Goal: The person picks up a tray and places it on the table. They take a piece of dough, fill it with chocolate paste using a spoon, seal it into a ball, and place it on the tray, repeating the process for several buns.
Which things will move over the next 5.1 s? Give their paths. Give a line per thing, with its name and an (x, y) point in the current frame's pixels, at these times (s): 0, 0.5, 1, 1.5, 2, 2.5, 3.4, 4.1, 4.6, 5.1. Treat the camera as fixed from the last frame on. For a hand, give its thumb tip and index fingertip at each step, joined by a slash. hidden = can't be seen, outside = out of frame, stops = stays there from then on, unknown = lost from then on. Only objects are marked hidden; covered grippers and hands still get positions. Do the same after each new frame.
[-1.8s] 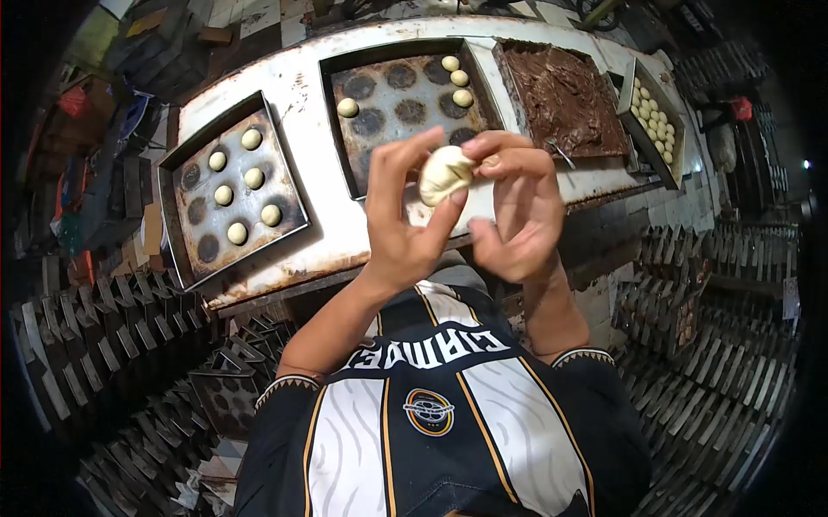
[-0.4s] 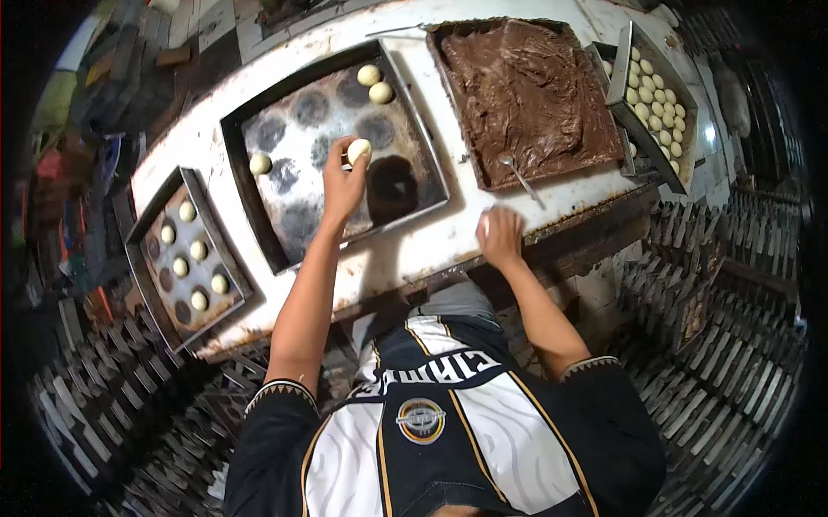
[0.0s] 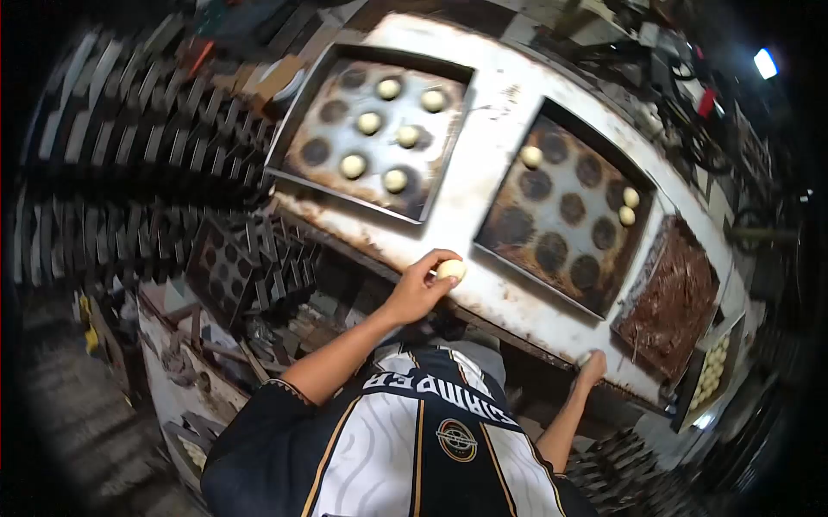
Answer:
dough ball: (492, 251) (329, 114) stops
dough ball: (450, 270) (260, 265) (457, 309) (570, 345) (587, 339) (622, 339) (615, 290) (577, 356) (588, 365) (572, 333)
metal spoon: (637, 348) (637, 348) (637, 348) (644, 339) (653, 342) (648, 346) (651, 327) (635, 351) stops
left hand: (454, 278)/(458, 261) (260, 269)/(267, 250) (460, 318)/(468, 303) (580, 354)/(579, 345) (600, 346)/(599, 331) (636, 355)/(637, 340) (634, 286)/(635, 296) (592, 379)/(608, 362) (604, 396)/(619, 381) (565, 205)/(564, 179)
right hand: (592, 345)/(588, 348) (322, 118)/(321, 101) (470, 285)/(462, 277) (645, 346)/(647, 343) (654, 354)/(652, 342) (655, 350)/(650, 346) (653, 353)/(655, 341) (603, 402)/(621, 399) (605, 402)/(635, 386) (574, 332)/(584, 327)

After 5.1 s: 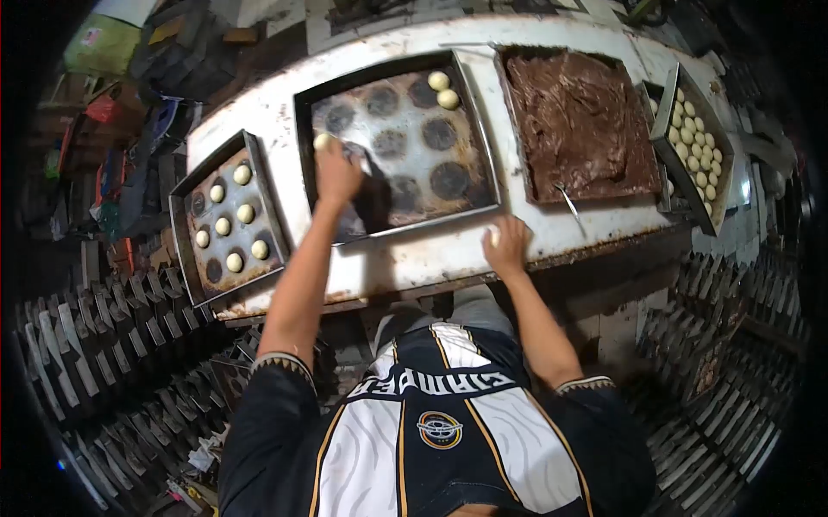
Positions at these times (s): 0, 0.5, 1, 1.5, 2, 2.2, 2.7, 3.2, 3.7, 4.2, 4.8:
dough ball: (495, 238) (511, 251) (338, 264) (211, 274) stops
dough ball: (322, 142) (336, 158) (280, 303) (229, 365) (332, 293) (363, 278) (431, 231) (440, 205) (462, 201) (550, 210) (437, 184)
metal spoon: (569, 203) (569, 203) (569, 203) (569, 203) (569, 203) (569, 203) (576, 177) (564, 188) (575, 189) (562, 151) (531, 175)
left hand: (360, 156)/(343, 139) (343, 165)/(338, 150) (264, 313)/(255, 303) (210, 377)/(207, 363) (324, 308)/(327, 293) (368, 286)/(370, 269) (456, 218)/(453, 210) (459, 185)/(461, 184) (488, 191)/(483, 187) (567, 208)/(566, 207) (410, 166)/(455, 172)
right hand: (484, 239)/(490, 227) (503, 247)/(507, 238) (464, 239)/(464, 241) (200, 284)/(188, 276) (349, 261)/(349, 259) (572, 231)/(583, 228) (581, 185)/(582, 185) (571, 185)/(562, 184) (585, 188)/(571, 185) (580, 178)/(571, 155) (561, 200)/(549, 184)

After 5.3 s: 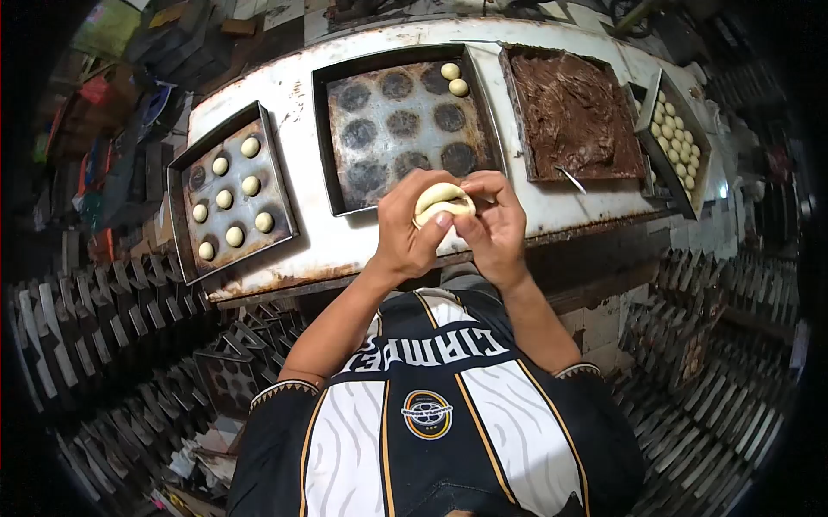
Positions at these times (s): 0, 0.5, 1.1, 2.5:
dough ball: (442, 206) (373, 243) (499, 227) hidden
dough ball: (458, 87) (458, 87) (458, 87) (232, 314)
left hand: (447, 208)/(451, 181) (374, 247)/(396, 207) (474, 139)/(466, 133) (226, 317)/(217, 311)
right hand: (462, 220)/(470, 185) (379, 272)/(375, 262) (500, 220)/(506, 212) (161, 186)/(156, 179)

